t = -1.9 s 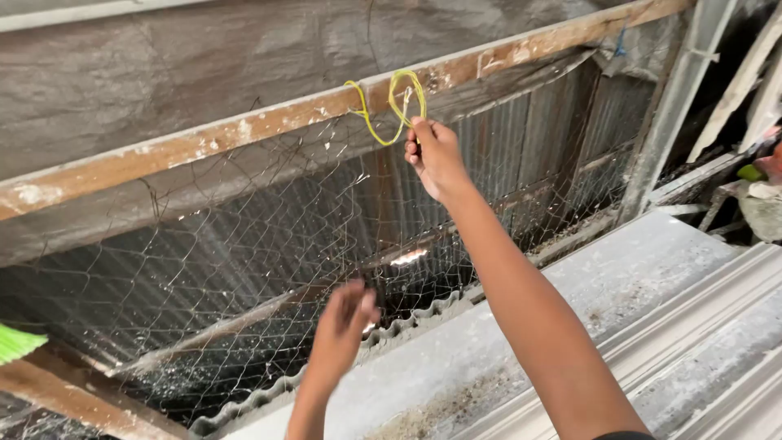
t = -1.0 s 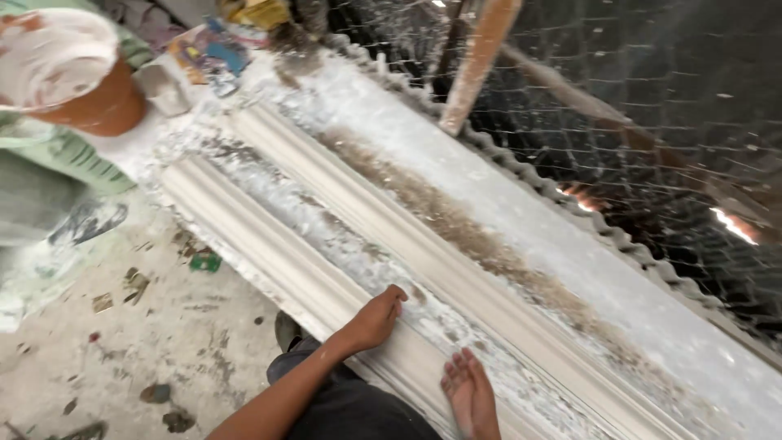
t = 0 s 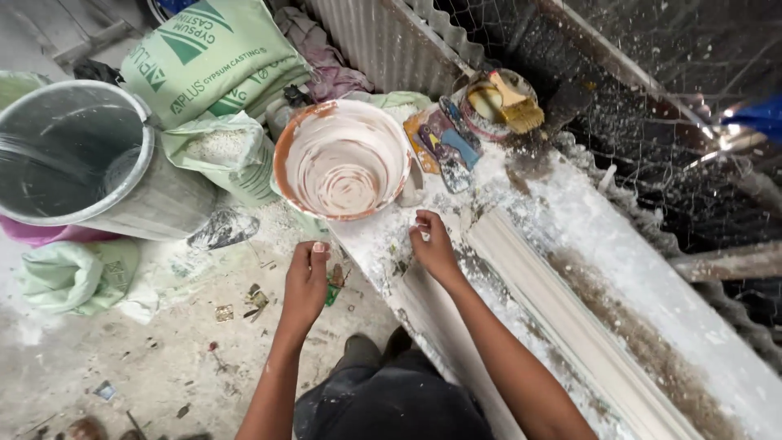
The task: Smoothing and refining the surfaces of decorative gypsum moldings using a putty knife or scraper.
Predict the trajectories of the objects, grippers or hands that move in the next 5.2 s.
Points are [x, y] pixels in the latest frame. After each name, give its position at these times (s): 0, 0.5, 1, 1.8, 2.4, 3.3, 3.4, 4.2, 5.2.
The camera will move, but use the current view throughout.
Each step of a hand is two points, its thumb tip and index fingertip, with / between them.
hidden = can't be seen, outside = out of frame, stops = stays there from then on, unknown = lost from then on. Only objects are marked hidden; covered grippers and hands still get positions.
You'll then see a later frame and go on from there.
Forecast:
plaster-coated orange bucket: [343, 161] [344, 165] [371, 158] [390, 82] [387, 108] stops
small plaster-coated scoop: [412, 185] [397, 167] [379, 145] [391, 89] [393, 113] stops
putty knife with purple and yellow handle: [441, 159] [441, 159] [441, 159] [441, 159] [446, 162] [366, 193] [373, 194] [418, 222] [386, 285]
left hand: [318, 246]/[325, 248] [290, 166]/[258, 155] [323, 146]/[328, 117] [373, 102]/[362, 91] [435, 130]/[446, 119] [361, 181]/[358, 160] [366, 185]/[363, 165] [408, 213]/[398, 188] [368, 285]/[375, 273]
right hand: [412, 229]/[419, 213] [391, 193]/[426, 171] [377, 167]/[403, 141] [414, 206]/[426, 195] [418, 202]/[429, 192] [361, 179]/[375, 179] [367, 185]/[381, 190] [416, 227]/[422, 217] [407, 273]/[419, 246]

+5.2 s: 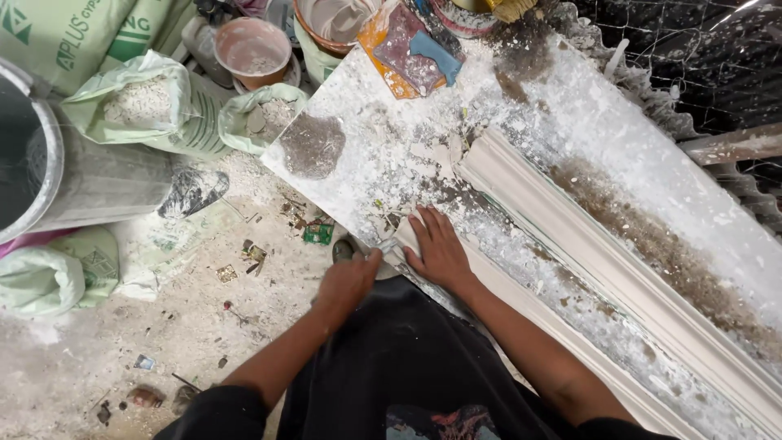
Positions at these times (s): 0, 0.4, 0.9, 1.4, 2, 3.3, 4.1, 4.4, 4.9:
putty knife with purple and yellow handle: [384, 252] [394, 247] [382, 247] [384, 247] [386, 243] hidden hidden [392, 207] [432, 220]
left hand: [366, 268]/[370, 253] [382, 263]/[381, 259] [358, 267]/[357, 258] [362, 267]/[369, 252] [372, 256]/[373, 246] [390, 225]/[388, 224] [403, 219]/[400, 215] [383, 211]/[388, 199] [440, 216]/[433, 214]
right hand: [405, 248]/[413, 216] [402, 249]/[411, 218] [386, 237]/[394, 235] [415, 221]/[411, 230] [419, 238]/[420, 216] [417, 242]/[417, 216] [414, 242]/[418, 219] [420, 241]/[422, 218] [441, 259]/[456, 225]

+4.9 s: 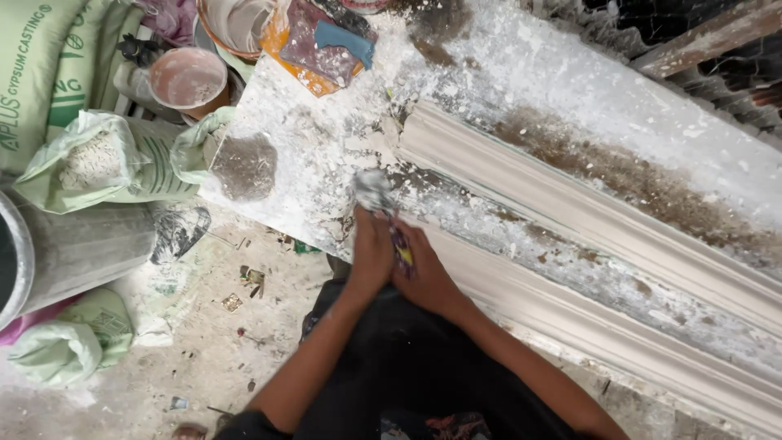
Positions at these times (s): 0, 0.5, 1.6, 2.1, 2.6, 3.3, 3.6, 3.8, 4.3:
putty knife with purple and yellow handle: [387, 218] [432, 245] [435, 242] [442, 246] [431, 239] [396, 222] [415, 206] [390, 217] [385, 223]
left hand: [382, 216]/[379, 215] [406, 254]/[398, 226] [415, 247]/[413, 237] [410, 243]/[409, 234] [401, 241]/[398, 228] [362, 227]/[366, 203] [418, 219]/[419, 220] [365, 225]/[375, 213] [373, 214]/[385, 206]
right hand: [392, 260]/[399, 221] [452, 265]/[436, 239] [456, 258]/[441, 236] [450, 258]/[435, 236] [438, 250]/[424, 228] [409, 239]/[394, 217] [424, 297]/[433, 243] [493, 296]/[524, 280] [509, 303]/[567, 332]

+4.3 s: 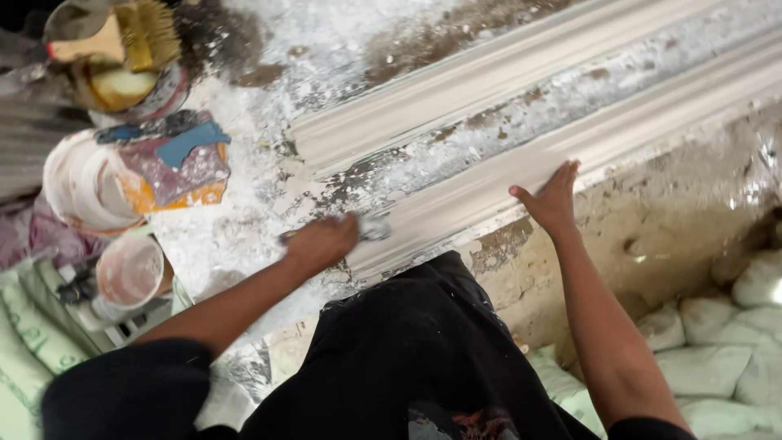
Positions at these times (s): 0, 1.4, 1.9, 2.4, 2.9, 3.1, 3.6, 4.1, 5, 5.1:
putty knife with purple and yellow handle: [360, 229] [674, 79] outside outside outside outside outside outside outside outside
left hand: [345, 233]/[348, 216] [657, 87]/[653, 74] outside outside outside outside outside outside outside outside
right hand: [510, 188]/[574, 162] [694, 100]/[730, 81] outside outside outside outside outside outside outside outside

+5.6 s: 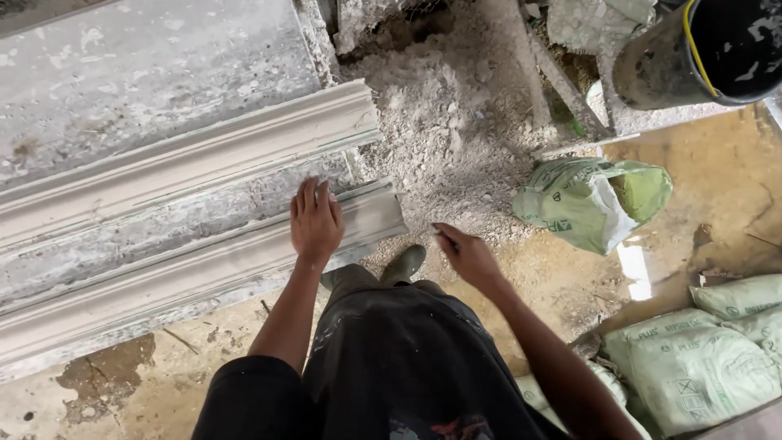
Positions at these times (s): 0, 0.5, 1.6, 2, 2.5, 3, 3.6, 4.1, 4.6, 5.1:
putty knife with purple and yellow handle: [441, 233] [419, 220] [387, 108] [413, 90] [431, 137] [241, 284] [246, 295] [242, 293] [273, 280] [267, 282]
left hand: [332, 196]/[326, 182] [332, 200]/[325, 185] [273, 93]/[261, 78] [270, 94]/[257, 78] [279, 100]/[267, 84] [235, 311]/[234, 296] [231, 324]/[242, 309] [231, 321]/[242, 308] [256, 305]/[267, 295] [254, 305]/[267, 295]
right hand: [441, 241]/[439, 227] [425, 230]/[424, 216] [400, 122]/[399, 116] [411, 105]/[409, 90] [440, 156]/[438, 162] [357, 271]/[365, 262] [366, 248]/[399, 238] [367, 249]/[398, 236] [363, 249]/[388, 238] [360, 252]/[389, 241]

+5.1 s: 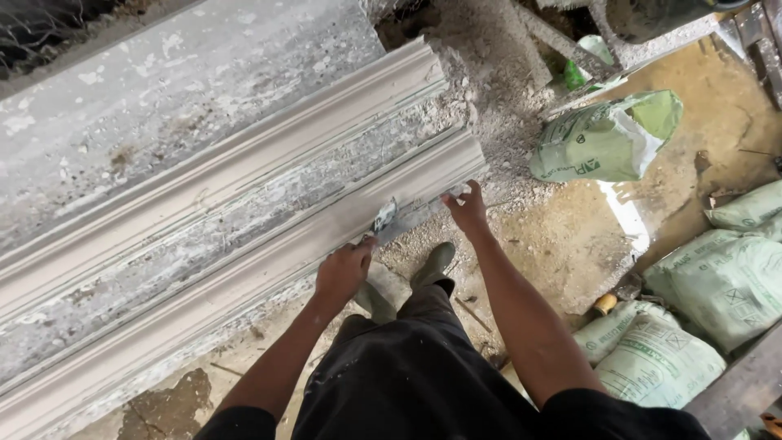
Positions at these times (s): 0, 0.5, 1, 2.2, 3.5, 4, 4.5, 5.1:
putty knife with purple and yellow handle: [380, 224] [411, 202] [402, 207] [459, 177] [337, 280] [356, 268] [413, 214] [375, 232]
left hand: [374, 247]/[381, 237] [400, 230]/[406, 219] [397, 232]/[403, 220] [450, 199]/[459, 186] [352, 309]/[323, 294] [384, 289]/[350, 276] [456, 205]/[426, 221] [411, 219]/[390, 235]
right hand: [442, 193]/[463, 179] [440, 198]/[488, 146] [441, 198]/[488, 150] [449, 194]/[488, 151] [469, 127]/[481, 127] [459, 125]/[486, 94] [413, 194]/[391, 186] [419, 192]/[395, 186]

